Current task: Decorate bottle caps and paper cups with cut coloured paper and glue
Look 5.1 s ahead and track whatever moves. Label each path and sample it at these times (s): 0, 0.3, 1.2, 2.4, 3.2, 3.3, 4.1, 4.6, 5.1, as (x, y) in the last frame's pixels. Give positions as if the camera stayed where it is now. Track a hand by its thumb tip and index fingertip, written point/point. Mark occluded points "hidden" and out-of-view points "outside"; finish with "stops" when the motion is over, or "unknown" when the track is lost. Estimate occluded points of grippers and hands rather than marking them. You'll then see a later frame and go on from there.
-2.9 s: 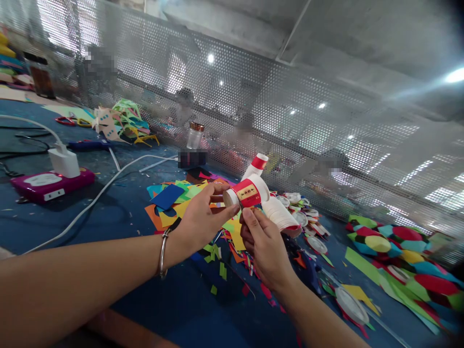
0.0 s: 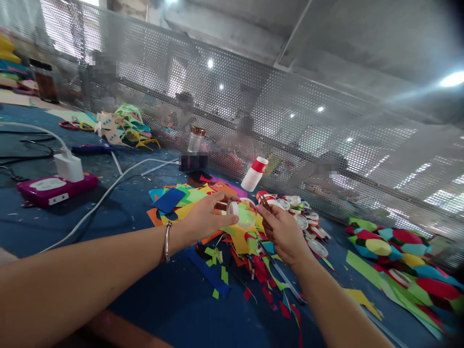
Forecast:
red and white paper cup: (246, 213) (250, 212) hidden (247, 196) stops
white round paper cup base: (232, 209) (236, 211) (227, 200) (231, 201) (231, 203) (232, 204) (234, 223) (232, 226) (232, 231)
small dark scissors: hidden (263, 202) hidden (238, 213) (241, 210) (242, 211) (254, 213) stops
left hand: (239, 219)/(239, 204) (242, 221)/(242, 204) (228, 200)/(231, 191) (230, 214)/(241, 194) (228, 216)/(242, 196) (228, 216)/(242, 197) (238, 212)/(242, 218) (239, 231)/(237, 230) (242, 239)/(238, 235)

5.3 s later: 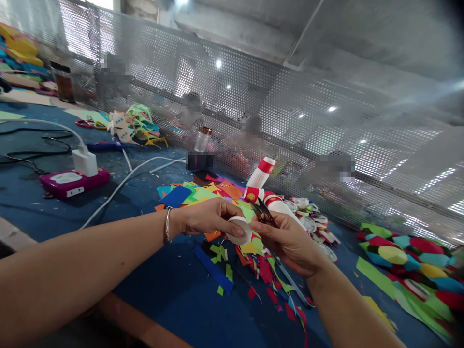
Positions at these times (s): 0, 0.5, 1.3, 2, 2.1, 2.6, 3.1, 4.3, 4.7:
white round paper cup base: (239, 229) (241, 206) (242, 209) (236, 211) (237, 215) (242, 217) (246, 211) (235, 205) (236, 203)
small dark scissors: (263, 213) (255, 210) (257, 213) (261, 209) (261, 210) (262, 209) (266, 202) (247, 218) (249, 219)
left hand: (249, 236)/(245, 233) (249, 212)/(248, 214) (249, 218)/(249, 219) (247, 218)/(248, 213) (248, 224)/(248, 213) (249, 232)/(250, 209) (245, 228)/(253, 201) (234, 221)/(244, 200) (238, 219)/(244, 196)
right hand: (251, 222)/(254, 225) (252, 215)/(251, 217) (252, 218)/(255, 227) (263, 206)/(262, 218) (261, 206)/(260, 217) (254, 213)/(254, 218) (261, 206)/(262, 215) (242, 219)/(243, 231) (245, 218)/(246, 231)

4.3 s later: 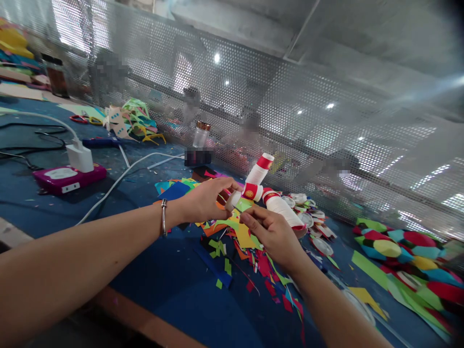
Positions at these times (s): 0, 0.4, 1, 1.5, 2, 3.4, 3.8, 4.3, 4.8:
white round paper cup base: (233, 200) (234, 198) (235, 200) (231, 208) (229, 221) (236, 205) (236, 208) (235, 212) (232, 204)
small dark scissors: (245, 213) (247, 213) (247, 210) (257, 211) (252, 211) (251, 210) (255, 214) (254, 214) (253, 204)
left hand: (232, 216)/(242, 195) (236, 214)/(242, 191) (235, 217)/(246, 195) (238, 210)/(235, 214) (239, 228)/(234, 228) (245, 215)/(237, 218) (247, 221)/(242, 220) (244, 223)/(231, 223) (235, 207)/(234, 205)
right hand: (241, 213)/(241, 226) (243, 212)/(245, 225) (248, 208)/(249, 225) (244, 215)/(250, 219) (239, 219)/(240, 219) (246, 213)/(247, 218) (245, 216)/(247, 221) (246, 215)/(251, 228) (253, 205)/(252, 221)

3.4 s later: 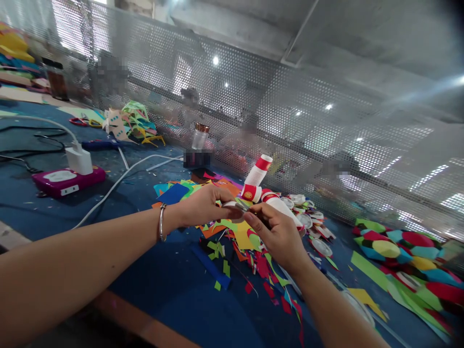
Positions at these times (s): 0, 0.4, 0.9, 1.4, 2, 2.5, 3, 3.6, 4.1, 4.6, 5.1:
white round paper cup base: (234, 207) (234, 210) (232, 214) (230, 205) (195, 241) (184, 247) stops
small dark scissors: (249, 212) (253, 216) (252, 216) (251, 205) (242, 230) (243, 238) (244, 239) (242, 238) (243, 236) (258, 212) (257, 202)
dark blue paper strip: (211, 266) (211, 266) (211, 266) (211, 266) (211, 266) (211, 266) (211, 266) (217, 237) (220, 235) (237, 219) (236, 197)
left hand: (243, 216)/(235, 219) (245, 222)/(240, 222) (242, 224)/(229, 225) (233, 209)/(233, 206) (213, 240)/(209, 236) (200, 220)/(195, 222) (205, 247)/(201, 238) (208, 260)/(206, 248) (206, 259)/(206, 256) (232, 221)/(229, 214) (246, 204)/(240, 202)
right hand: (244, 214)/(246, 219) (243, 218)/(245, 223) (244, 216)/(249, 229) (251, 206)/(250, 223) (235, 232)/(252, 243) (236, 240)/(250, 250) (234, 240)/(249, 250) (231, 241)/(245, 250) (231, 237)/(247, 248) (247, 214)/(251, 220) (248, 208)/(251, 215)

